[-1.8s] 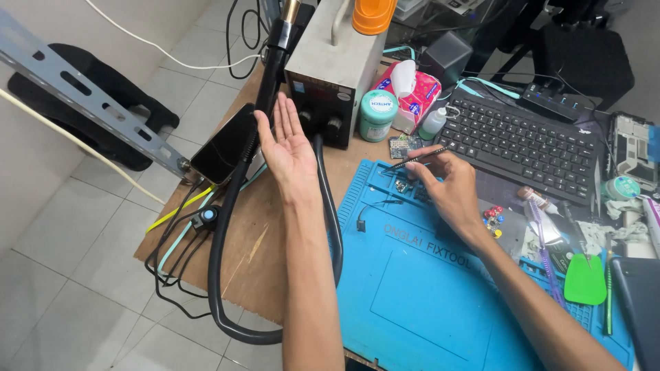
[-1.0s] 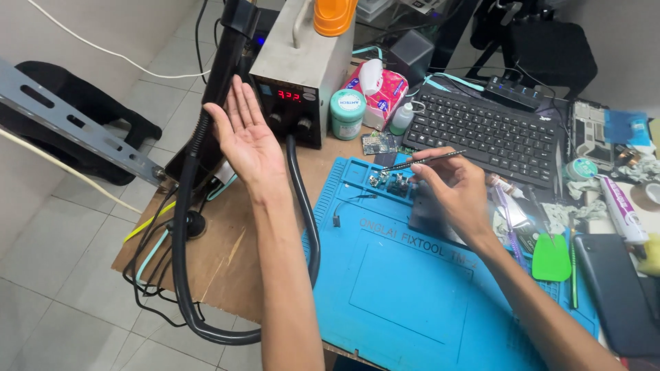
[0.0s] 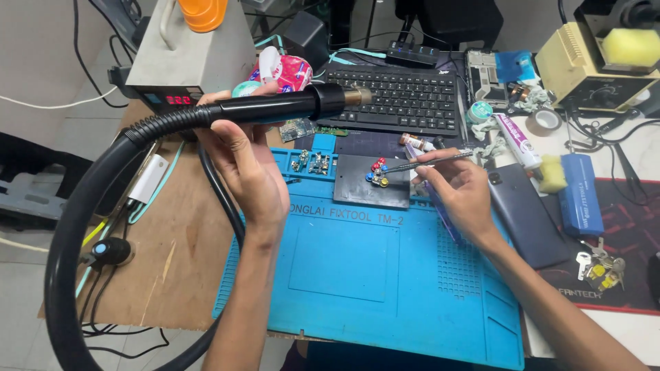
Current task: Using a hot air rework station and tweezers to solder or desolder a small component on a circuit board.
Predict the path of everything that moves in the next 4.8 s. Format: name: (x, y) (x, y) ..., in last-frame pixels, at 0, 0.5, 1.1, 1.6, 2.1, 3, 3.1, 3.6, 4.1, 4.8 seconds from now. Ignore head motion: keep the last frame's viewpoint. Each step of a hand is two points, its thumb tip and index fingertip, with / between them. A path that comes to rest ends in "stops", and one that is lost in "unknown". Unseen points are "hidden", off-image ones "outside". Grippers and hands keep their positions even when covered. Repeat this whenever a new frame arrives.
black hot air gun with hose: (270, 107) (256, 107) (289, 78) (310, 91) (315, 90) (351, 115) (352, 115) (353, 117) (346, 111) (345, 110)
metal tweezers: (427, 163) (430, 184) (437, 173) (441, 162) (440, 162) (442, 182) (442, 183) (444, 184) (431, 183) (429, 181)
left hand: (218, 122)/(232, 100) (180, 94)/(221, 57) (279, 11)/(276, 38) (315, 35)/(305, 57) (320, 38)/(312, 60) (365, 72)/(355, 91) (365, 73)/(355, 91) (368, 72)/(362, 94) (360, 66)/(356, 90) (362, 67)/(354, 93)
right hand: (419, 168)/(417, 162) (427, 187)/(426, 179) (430, 176)/(428, 169) (443, 164)/(435, 158) (446, 160)/(444, 161) (423, 189)/(436, 175) (422, 190)/(436, 177) (424, 189)/(438, 177) (413, 187)/(426, 177) (412, 186)/(424, 176)

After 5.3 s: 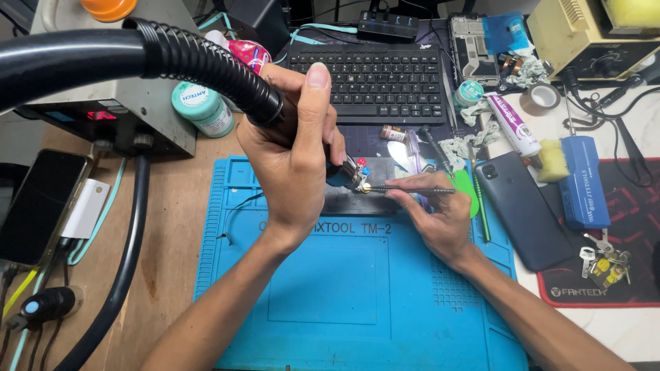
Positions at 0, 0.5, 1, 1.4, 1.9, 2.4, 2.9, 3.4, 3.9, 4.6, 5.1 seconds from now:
black hot air gun with hose: (301, 134) (302, 133) (321, 149) (305, 135) (308, 139) (303, 136) (299, 133) (296, 135) (295, 134) (291, 135) (288, 132)
metal tweezers: (410, 190) (411, 190) (441, 163) (417, 189) stops
left hand: (321, 75)/(313, 108) (321, 73)/(314, 108) (350, 90)/(325, 145) (347, 84)/(314, 138) (352, 89)/(309, 143) (349, 85)/(309, 136) (344, 82)/(308, 132) (338, 81)/(301, 133) (340, 79)/(300, 133) (337, 79)/(300, 132) (333, 75)/(297, 136)
right hand: (389, 197)/(400, 185) (389, 196)/(401, 185) (432, 161)/(432, 158) (397, 199)/(398, 184) (396, 198)/(397, 186) (394, 198)/(396, 187) (395, 198)/(398, 186) stops

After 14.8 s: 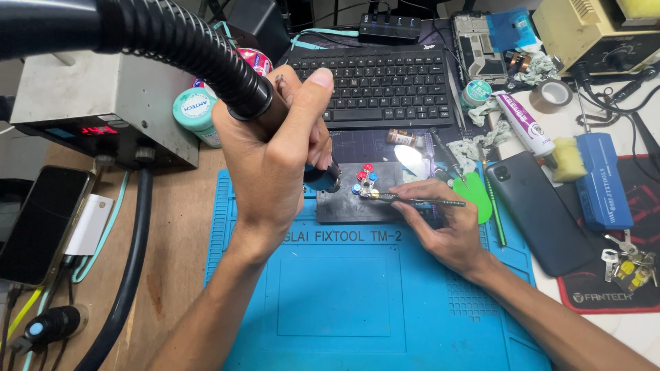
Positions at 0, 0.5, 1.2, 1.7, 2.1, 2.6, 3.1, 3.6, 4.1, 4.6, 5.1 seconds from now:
black hot air gun with hose: (283, 135) (283, 136) (287, 138) (339, 159) (343, 160) stops
metal tweezers: (415, 200) (416, 200) (426, 198) (426, 195) (425, 194) (427, 190) (428, 191) (421, 196) stops
left hand: (328, 75)/(296, 142) (328, 76)/(296, 143) (332, 79)/(298, 143) (383, 112)/(337, 163) (386, 115)/(344, 164) (389, 114)/(351, 170) (390, 115)/(353, 173) (389, 115)/(348, 171) stops
right hand: (396, 208)/(398, 195) (396, 207)/(399, 196) (403, 204)/(409, 193) (406, 201)/(410, 191) (407, 199)/(411, 189) (407, 197)/(414, 185) (407, 199)/(412, 186) (400, 202)/(402, 192) (401, 200)/(402, 193) (397, 202)/(400, 193) (395, 202)/(399, 191)

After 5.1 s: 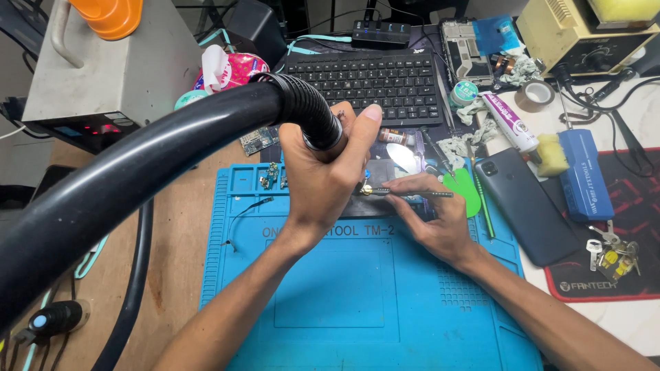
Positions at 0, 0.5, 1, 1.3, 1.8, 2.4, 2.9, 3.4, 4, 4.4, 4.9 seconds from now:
black hot air gun with hose: (334, 156) (333, 154) (333, 155) (331, 154) (332, 154) (329, 153) (328, 152) (324, 152) (246, 114) stops
left hand: (375, 110)/(338, 162) (374, 108)/(336, 163) (374, 109)/(333, 160) (373, 108)/(337, 163) (374, 109)/(338, 162) (369, 107)/(337, 164) (369, 106)/(339, 164) (367, 103)/(332, 162) (266, 56)/(253, 116) (261, 57)/(249, 113) (267, 58)/(249, 111)

